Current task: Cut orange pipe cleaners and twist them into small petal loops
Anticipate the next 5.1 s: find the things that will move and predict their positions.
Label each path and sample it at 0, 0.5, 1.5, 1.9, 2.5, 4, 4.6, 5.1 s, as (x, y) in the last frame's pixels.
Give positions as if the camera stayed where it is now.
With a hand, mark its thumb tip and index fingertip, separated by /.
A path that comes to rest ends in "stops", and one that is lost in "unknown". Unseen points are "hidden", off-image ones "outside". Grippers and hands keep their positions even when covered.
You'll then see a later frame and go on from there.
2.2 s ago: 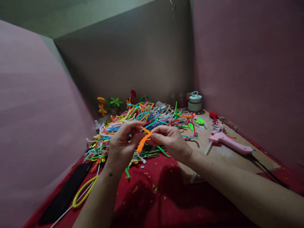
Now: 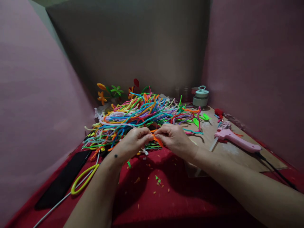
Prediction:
left hand: (155, 137)/(152, 143) (153, 136)/(153, 140) (159, 132)/(157, 134) (158, 132)/(156, 135) (156, 133)/(155, 135) (152, 137)/(153, 139) (153, 133)/(154, 133) (156, 129)/(151, 139)
right hand: (156, 135)/(155, 139) (154, 141)/(158, 146) (155, 138)/(159, 142) (156, 141)/(157, 144) (159, 144)/(156, 145) (154, 146)/(157, 151) (154, 143)/(157, 147) (152, 142)/(156, 147)

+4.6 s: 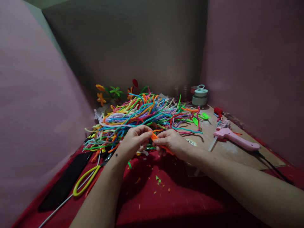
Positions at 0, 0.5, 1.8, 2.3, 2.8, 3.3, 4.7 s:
orange pipe cleaner: (154, 137) (154, 137) (154, 137) (153, 141) (162, 127) (166, 126) (166, 125)
left hand: (153, 134)/(153, 134) (155, 130)/(151, 140) (153, 131)/(152, 138) (155, 131)/(152, 138) (159, 138)/(164, 132) (159, 142)/(170, 136) (170, 143)/(164, 147)
right hand: (153, 144)/(157, 148) (152, 142)/(155, 148) (152, 142)/(152, 148) (151, 137)/(150, 145) (159, 129)/(160, 129) (161, 125)/(164, 124) (163, 126)/(164, 126)

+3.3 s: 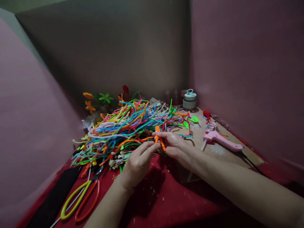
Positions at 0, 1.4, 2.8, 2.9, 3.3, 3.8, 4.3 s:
orange pipe cleaner: (158, 134) (157, 134) (150, 141) (149, 142) (149, 142) (150, 143) (151, 139)
left hand: (152, 152)/(162, 145) (162, 152)/(157, 156) (147, 149)/(149, 151) (147, 148)/(147, 152) (149, 150)/(147, 153) (149, 154)/(151, 154) (152, 147)/(150, 147)

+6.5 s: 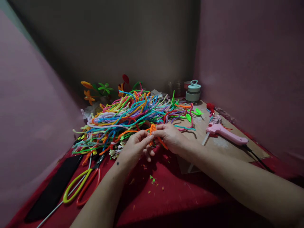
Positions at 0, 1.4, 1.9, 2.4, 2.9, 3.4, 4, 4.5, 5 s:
orange pipe cleaner: (153, 130) (147, 127) (149, 125) (149, 127) (150, 128) (150, 129) (151, 130) (149, 133) (147, 137)
left hand: (155, 136)/(153, 138) (147, 133)/(147, 136) (149, 134)/(149, 136) (149, 135)/(150, 132) (151, 134)/(152, 131) (152, 134)/(149, 132) (150, 137)/(147, 140) (148, 132)/(149, 132) (147, 134)/(148, 135)
right hand: (152, 136)/(155, 135) (149, 128)/(153, 129) (152, 128)/(153, 130) (150, 132)/(150, 133) (149, 133)/(153, 134) (151, 129)/(153, 131) (150, 132)/(153, 130) (149, 135)/(150, 136) (149, 144)/(148, 146)

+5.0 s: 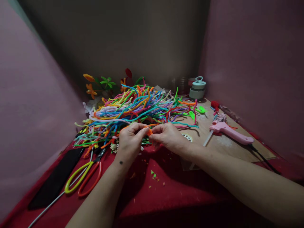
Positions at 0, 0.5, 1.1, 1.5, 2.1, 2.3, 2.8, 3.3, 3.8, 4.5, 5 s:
orange pipe cleaner: (149, 132) (151, 133) (148, 136) (148, 133) (149, 132) (149, 131) (150, 126) (149, 125) (149, 122) (151, 124) (150, 127)
left hand: (149, 129)/(150, 130) (150, 129)/(149, 129) (147, 131)/(146, 135) (151, 130)/(149, 135) (152, 130)/(150, 133) (153, 129)/(151, 131) (152, 133)/(153, 134) (152, 132)/(153, 133) (153, 128)/(153, 126) (154, 129)/(154, 130) (152, 130)/(151, 137)
right hand: (151, 139)/(150, 141) (150, 138)/(152, 141) (148, 141)/(150, 145) (149, 137)/(151, 145) (150, 134)/(152, 134) (152, 133)/(152, 136) (152, 130)/(152, 130) (151, 130)/(148, 131) (153, 128)/(153, 129) (154, 129)/(155, 132) (155, 131)/(157, 135)

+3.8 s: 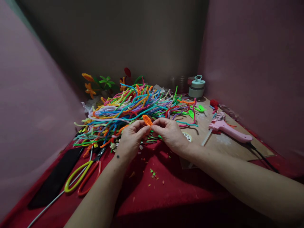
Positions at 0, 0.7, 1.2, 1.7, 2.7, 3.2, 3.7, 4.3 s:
orange pipe cleaner: (148, 121) (150, 123) (149, 125) (149, 125) (146, 128) (146, 131) stops
left hand: (152, 127)/(151, 125) (153, 128)/(152, 129) (151, 129)/(150, 136) (151, 129)/(151, 131) (149, 126)/(149, 125) (148, 127)/(148, 129) (149, 127)/(148, 130) (148, 128)/(147, 126)
right hand: (152, 127)/(152, 128) (153, 128)/(154, 131) (154, 130)/(156, 134) (154, 129)/(156, 132) (151, 134)/(155, 141) (146, 137)/(149, 140) (146, 139)/(149, 140) (148, 141)/(152, 140)

